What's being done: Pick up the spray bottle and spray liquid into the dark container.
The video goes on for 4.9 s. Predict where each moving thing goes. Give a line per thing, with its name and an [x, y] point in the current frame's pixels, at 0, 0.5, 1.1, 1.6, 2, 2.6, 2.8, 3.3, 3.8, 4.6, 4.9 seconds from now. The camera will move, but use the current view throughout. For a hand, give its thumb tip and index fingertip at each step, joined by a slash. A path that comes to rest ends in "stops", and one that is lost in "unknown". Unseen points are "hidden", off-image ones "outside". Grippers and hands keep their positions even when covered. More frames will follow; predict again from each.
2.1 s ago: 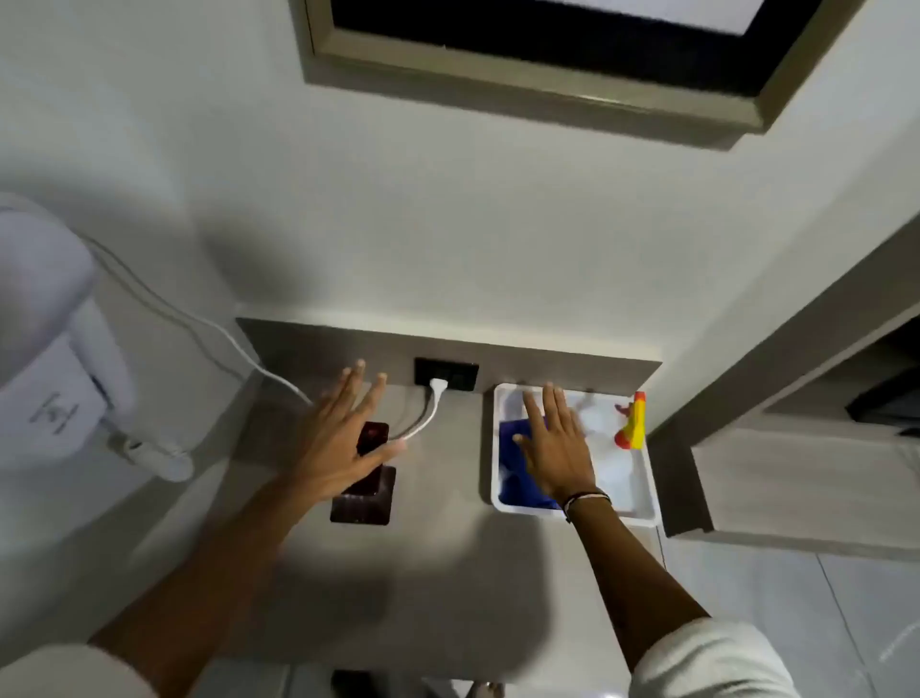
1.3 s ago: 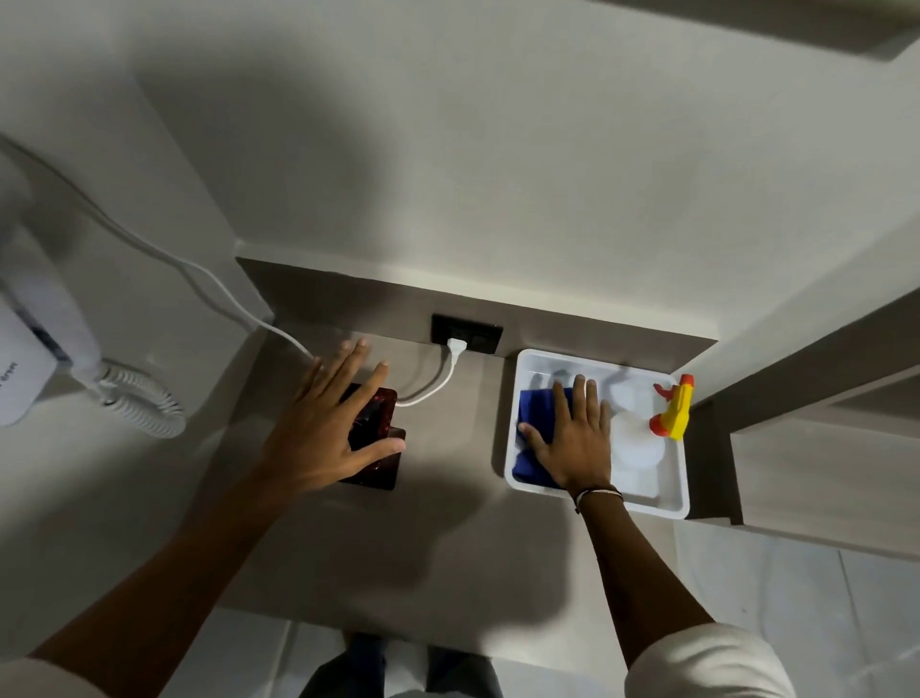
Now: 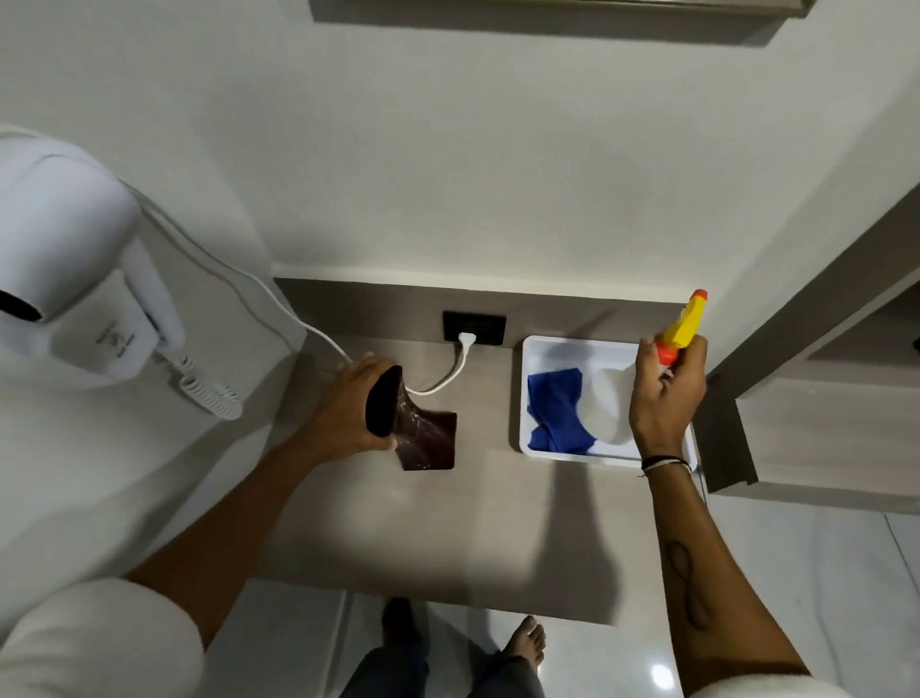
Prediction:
dark red vase: [410, 422] [407, 433] [397, 429] [393, 431] [391, 428] [392, 430] [388, 444] [380, 446] [383, 442] [382, 423] [386, 420]
spray bottle with yellow nozzle: [647, 374] [505, 502] [452, 521] [486, 530] [472, 528] [497, 538] [493, 534] [453, 522] [495, 542] [467, 514] [525, 517]
left hand: [400, 450]/[392, 369] [385, 460]/[381, 379] [371, 460]/[372, 377] [369, 447]/[363, 382] [373, 420]/[365, 382] [351, 460]/[363, 376] [366, 430]/[352, 402] [353, 484]/[363, 390] [365, 447]/[349, 402] [354, 459]/[356, 376] [376, 426]/[364, 369]
right hand: [649, 337]/[659, 338] [481, 452]/[502, 427] [394, 451]/[406, 443] [435, 455]/[456, 470] [416, 460]/[424, 464] [442, 468]/[461, 480] [445, 456]/[458, 454] [391, 461]/[398, 438] [438, 480]/[459, 488] [407, 451]/[425, 448] [485, 453]/[500, 450]

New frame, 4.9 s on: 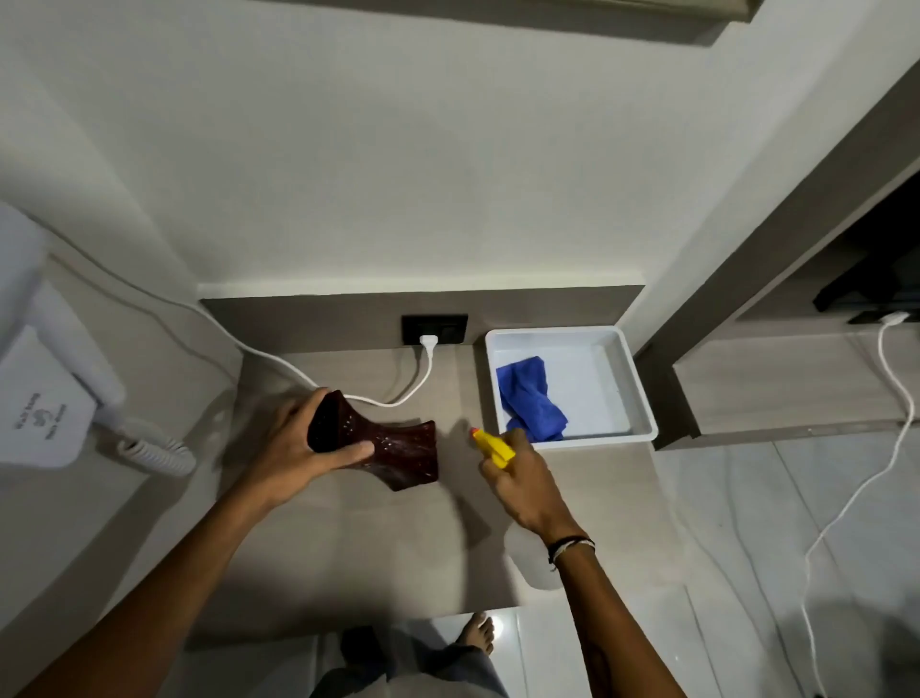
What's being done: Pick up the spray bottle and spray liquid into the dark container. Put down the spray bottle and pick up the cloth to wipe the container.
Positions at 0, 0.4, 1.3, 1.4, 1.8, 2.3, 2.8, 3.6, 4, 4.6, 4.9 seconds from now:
dark red vase: [374, 443] [415, 454] [417, 436] [417, 436] [412, 449] [371, 468] [390, 467] [386, 477] [379, 474] [375, 462] [393, 463]
spray bottle with yellow nozzle: [520, 511] [609, 380] [592, 374] stops
blue cloth: [529, 399] [529, 399] [529, 399] [529, 399] [529, 390] [429, 461] [375, 463] [460, 492] [447, 477] [434, 459] [373, 471]
left hand: [369, 454]/[338, 391] [400, 454]/[411, 399] [439, 465]/[410, 380] [438, 465]/[410, 382] [397, 483]/[381, 397] [346, 513]/[343, 429] [358, 512]/[355, 430] [365, 483]/[343, 410] [373, 511]/[329, 424] [355, 508]/[342, 429] [357, 500]/[347, 428]
right hand: [482, 459]/[494, 452] [609, 347]/[626, 350] [509, 404]/[515, 361] [510, 404]/[514, 365] [547, 394]/[543, 362] [437, 491]/[427, 435] [378, 508]/[381, 437] [472, 499]/[489, 445] [457, 476]/[461, 432] [439, 499]/[428, 436] [380, 518]/[382, 441]

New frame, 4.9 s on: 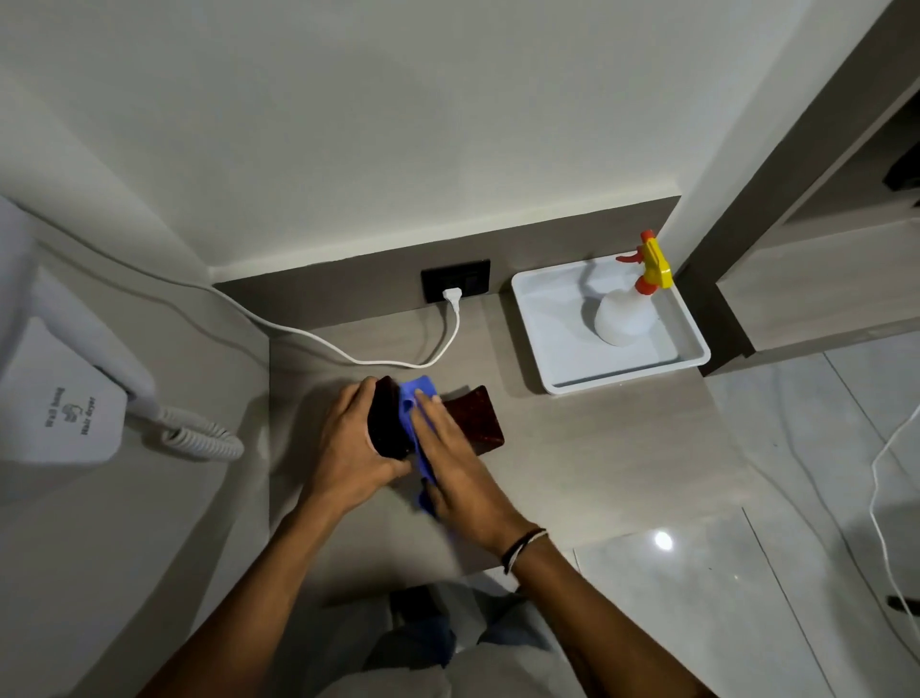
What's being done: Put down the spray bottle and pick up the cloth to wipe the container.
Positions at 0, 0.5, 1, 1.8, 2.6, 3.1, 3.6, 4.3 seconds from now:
dark red vase: [438, 422] [423, 423] [422, 419] [433, 421] [421, 434] [419, 433] [417, 428] [461, 412]
blue cloth: [418, 432] [485, 412] [491, 426] [388, 437] [500, 446] [439, 439] [465, 419] [556, 392]
left hand: [408, 462]/[385, 393] [409, 469]/[379, 393] [418, 485]/[374, 378] [392, 456]/[376, 395] [403, 438]/[375, 392] [403, 474]/[376, 403] [403, 475]/[371, 390] [484, 452]/[429, 359]
right hand: [433, 477]/[424, 401] [502, 447]/[493, 390] [499, 422]/[497, 377] [395, 472]/[392, 396] [504, 446]/[492, 410] [445, 471]/[436, 405] [458, 471]/[451, 400] [580, 411]/[566, 357]

